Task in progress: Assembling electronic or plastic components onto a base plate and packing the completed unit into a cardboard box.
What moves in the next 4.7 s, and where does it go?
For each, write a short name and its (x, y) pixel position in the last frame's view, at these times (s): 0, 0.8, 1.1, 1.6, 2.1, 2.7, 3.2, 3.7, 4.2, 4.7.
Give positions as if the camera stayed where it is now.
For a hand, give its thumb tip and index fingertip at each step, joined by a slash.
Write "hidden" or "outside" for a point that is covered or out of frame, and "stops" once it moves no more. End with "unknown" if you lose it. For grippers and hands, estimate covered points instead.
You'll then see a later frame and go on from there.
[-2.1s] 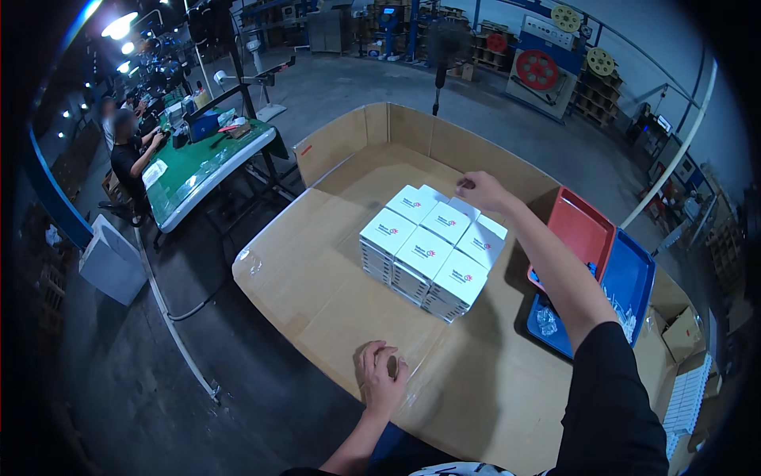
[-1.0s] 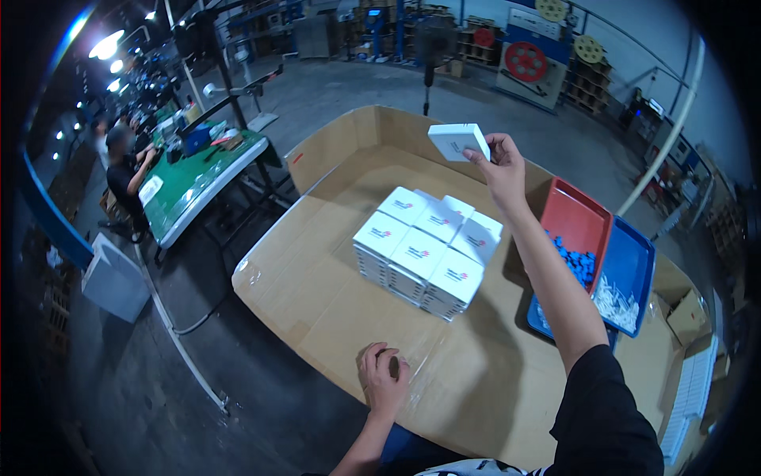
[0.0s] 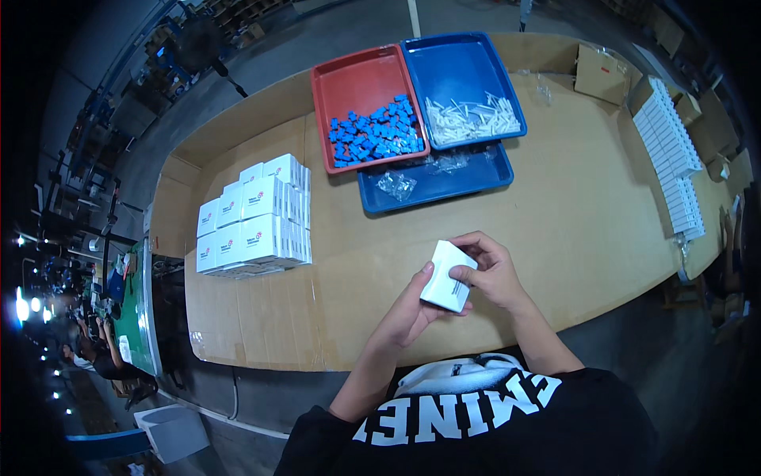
small white cardboard box: (448, 276) (427, 274) (430, 272) (430, 275) (422, 275) (408, 263) (409, 267) (409, 268) (414, 269) (403, 281)
left hand: (425, 263)/(456, 266) (411, 263)/(440, 257) (417, 263)/(444, 259) (418, 266)/(442, 264) (412, 267)/(435, 263) (406, 265)/(402, 241) (402, 271)/(401, 245) (408, 270)/(398, 244) (431, 283)/(393, 246) (401, 301)/(393, 258)
right hand: (451, 277)/(450, 244) (424, 302)/(415, 250) (430, 300)/(423, 251) (436, 299)/(426, 254) (432, 292)/(419, 252) (420, 289)/(416, 256) (422, 292)/(416, 258) (425, 287)/(418, 255) (418, 281)/(412, 257) (412, 296)/(406, 263)

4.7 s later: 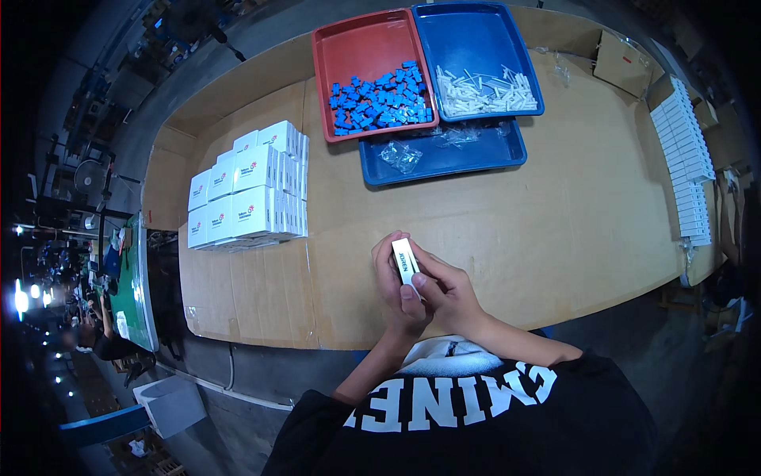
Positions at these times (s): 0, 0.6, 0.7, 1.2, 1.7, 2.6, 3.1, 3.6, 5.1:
small white cardboard box: (405, 262) (405, 266) (407, 258) (430, 264) (438, 268) (413, 246) (416, 247) (415, 249) (402, 250)
left hand: (403, 285)/(395, 236) (399, 285)/(394, 233) (406, 282)/(391, 227) (403, 248)/(438, 238) (416, 249)/(449, 246) (396, 241)/(414, 227) (413, 241)/(422, 235) (409, 243)/(422, 239) (380, 263)/(385, 219)
right hand: (414, 278)/(409, 242) (416, 276)/(407, 246) (421, 268)/(413, 238) (427, 297)/(421, 244) (429, 299)/(432, 251) (435, 277)/(425, 238) (434, 271)/(427, 241) (434, 273)/(428, 245) (413, 284)/(412, 245)

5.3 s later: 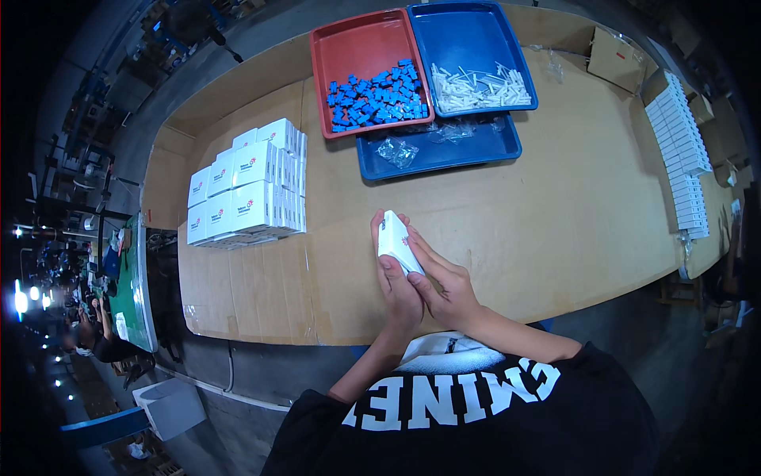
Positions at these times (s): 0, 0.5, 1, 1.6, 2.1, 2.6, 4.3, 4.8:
small white cardboard box: (397, 243) (397, 245) (406, 245) (410, 255) (413, 259) (418, 240) (425, 245) (422, 248)
left hand: (378, 258)/(383, 214) (378, 262)/(384, 219) (406, 261)/(382, 216) (425, 279)/(392, 226) (409, 282)/(401, 232) (422, 272)/(386, 220) (410, 238)/(428, 234) (412, 241)/(433, 247)
right hand: (410, 278)/(409, 240) (413, 276)/(410, 242) (427, 250)/(413, 228) (412, 263)/(410, 231) (421, 266)/(413, 235) (436, 242)/(420, 228) (442, 271)/(433, 239) (439, 269)/(432, 244)

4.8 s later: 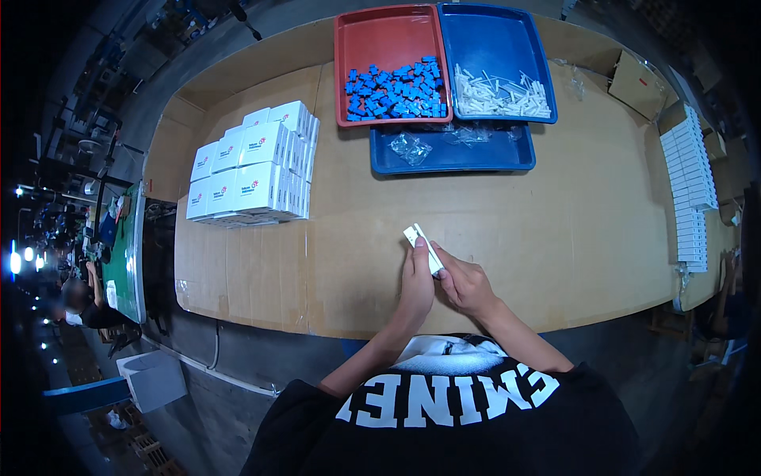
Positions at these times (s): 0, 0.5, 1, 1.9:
left hand: (415, 240)/(435, 248) (409, 240)/(425, 241) (430, 250)/(403, 209) (408, 253)/(407, 215)
right hand: (439, 272)/(435, 246) (437, 268)/(432, 245) (436, 258)/(433, 231) (431, 270)/(430, 237)

